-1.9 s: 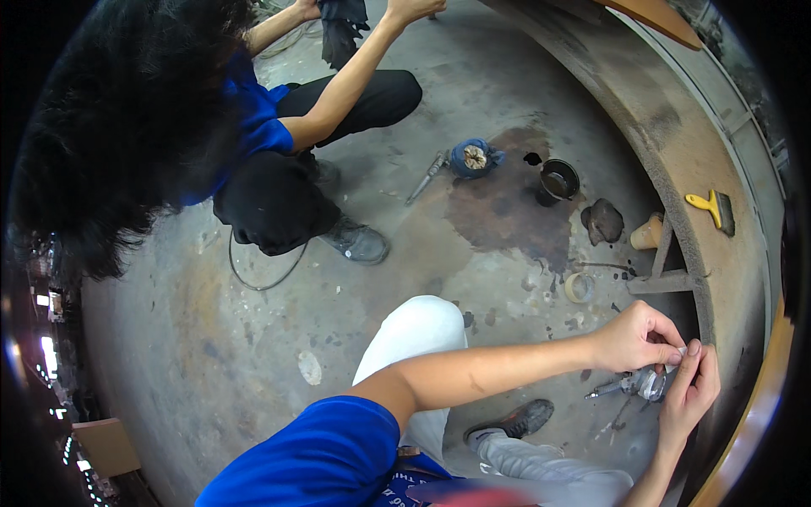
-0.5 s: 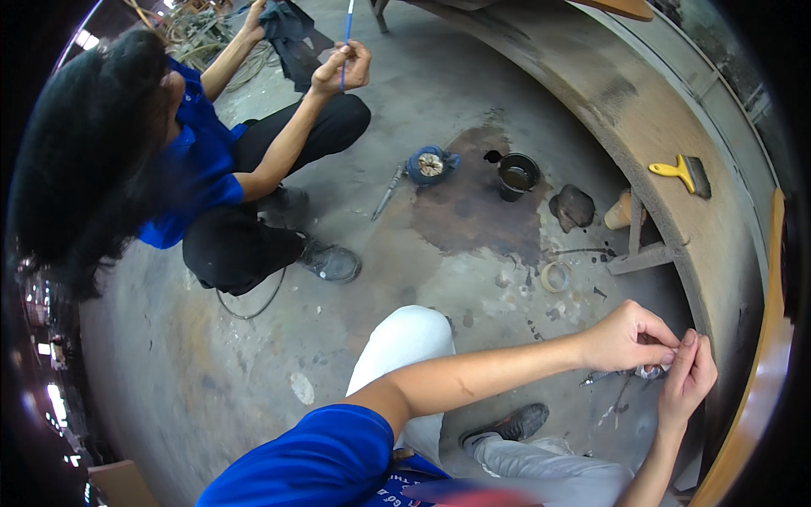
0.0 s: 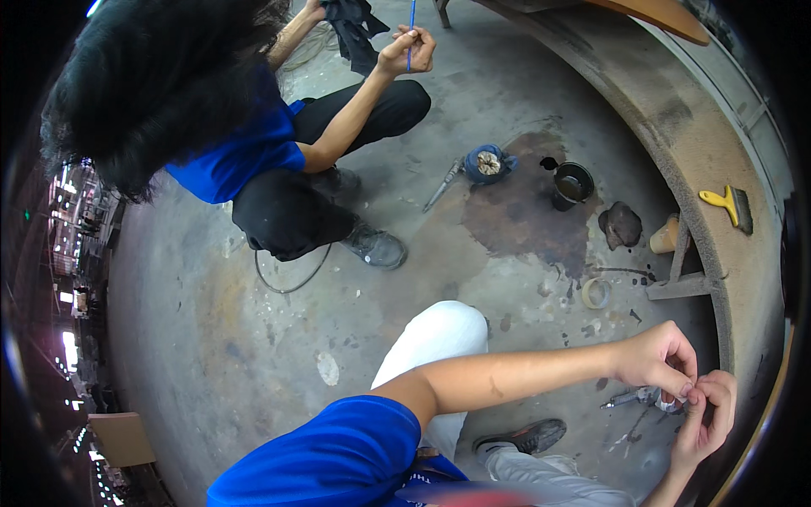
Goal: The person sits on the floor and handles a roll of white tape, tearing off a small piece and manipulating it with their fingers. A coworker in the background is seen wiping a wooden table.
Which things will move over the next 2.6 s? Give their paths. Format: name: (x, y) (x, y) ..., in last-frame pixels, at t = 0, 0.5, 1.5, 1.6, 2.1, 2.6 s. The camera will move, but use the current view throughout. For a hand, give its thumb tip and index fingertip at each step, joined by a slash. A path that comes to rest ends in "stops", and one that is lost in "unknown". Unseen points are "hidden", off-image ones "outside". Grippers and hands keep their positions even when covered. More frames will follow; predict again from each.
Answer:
small piece of white tape: (693, 392) (697, 398) (685, 409) (684, 404) (678, 395) (672, 385)
left hand: (687, 392)/(685, 392) (692, 400)/(689, 399) (679, 409)/(678, 406) (678, 411)/(677, 408) (661, 399)/(677, 385) (672, 387)/(672, 384)
right hand: (694, 390)/(700, 388) (707, 390)/(706, 399) (697, 410)/(699, 408) (691, 410)/(696, 407) (674, 390)/(691, 384) (697, 368)/(694, 384)

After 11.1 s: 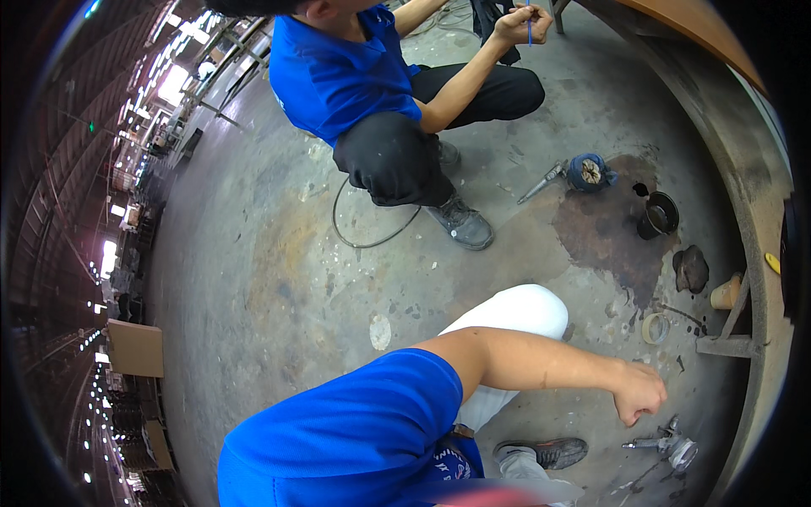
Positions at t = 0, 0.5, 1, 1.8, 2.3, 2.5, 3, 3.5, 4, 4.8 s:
small piece of white tape: hidden hidden hidden (692, 376) (684, 373) (690, 378) (695, 360) (704, 362) (702, 345) (701, 344)
left hand: (629, 417)/(636, 410) (628, 415)/(636, 409) (619, 417)/(633, 413) (688, 380)/(684, 379) (673, 382)/(672, 378) (683, 380)/(681, 377) (693, 369)/(690, 369) (695, 364)/(691, 370) (693, 349)/(688, 357) (692, 352)/(690, 356)

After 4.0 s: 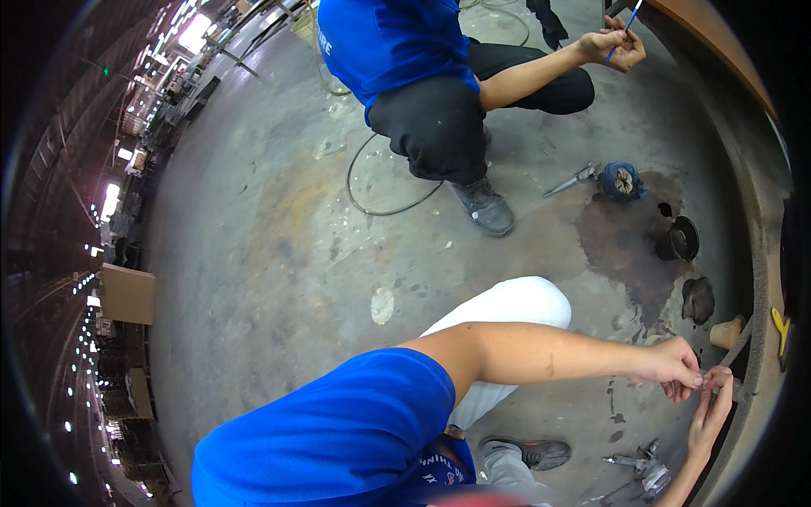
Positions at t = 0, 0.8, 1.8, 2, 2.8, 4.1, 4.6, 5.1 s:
small piece of white tape: (703, 379) (703, 378) (701, 373) (701, 376) (699, 381) (688, 393) (687, 378) (685, 384)
left hand: (695, 381)/(688, 388) (694, 384)/(690, 388) (696, 369)/(692, 375) (693, 375)/(691, 378) (688, 388)/(692, 380) (686, 401)/(694, 385) (686, 379)/(697, 360) (690, 381)/(700, 366)
right hand: (708, 383)/(710, 385) (706, 385)/(708, 389) (706, 378)/(707, 375) (703, 381)/(706, 378) (701, 387)/(705, 382) (693, 404)/(701, 409) (698, 388)/(707, 376) (693, 386)/(697, 383)

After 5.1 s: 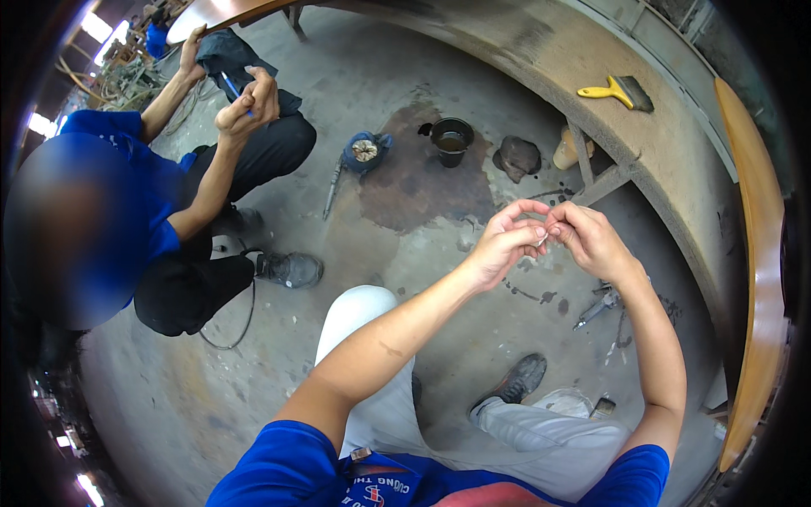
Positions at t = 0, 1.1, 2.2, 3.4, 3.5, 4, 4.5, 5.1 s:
small piece of white tape: (544, 237) (545, 228) (540, 227) hidden hidden hidden (559, 237) (548, 211)
left hand: (543, 232)/(544, 210) (543, 230)/(543, 211) (538, 231)/(537, 210) (507, 203)/(504, 187) (510, 206)/(507, 191) (527, 228)/(527, 206) (554, 240)/(552, 218) (544, 220)/(537, 200)
right hand: (553, 230)/(554, 224) (548, 228)/(555, 225) (543, 227)/(549, 223) (513, 199)/(524, 202) (519, 200)/(530, 204) (541, 228)/(536, 212) (575, 231)/(574, 230) (559, 201)/(560, 203)

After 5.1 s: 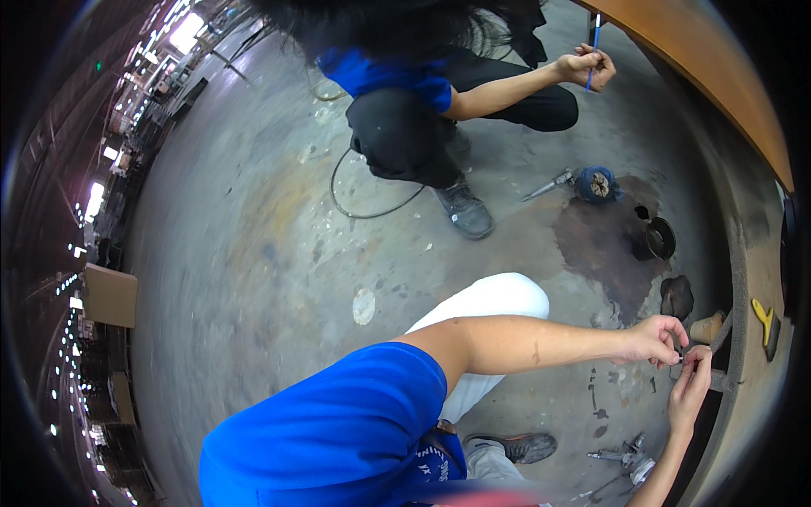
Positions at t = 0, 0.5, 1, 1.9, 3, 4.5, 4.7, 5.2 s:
small piece of white tape: (681, 359) (682, 347) (682, 361) (673, 376) (667, 359) stops
left hand: (675, 362)/(681, 345) (675, 352)/(681, 335) (675, 363)/(676, 362) (671, 373)/(672, 376) (665, 358)/(666, 360) stops
right hand: (690, 360)/(691, 362) (691, 343)/(691, 343) (692, 353)/(692, 350) (679, 371)/(689, 355) (671, 360)/(678, 356) (682, 359)/(687, 358) (672, 363)/(678, 358) (676, 357)/(679, 360)

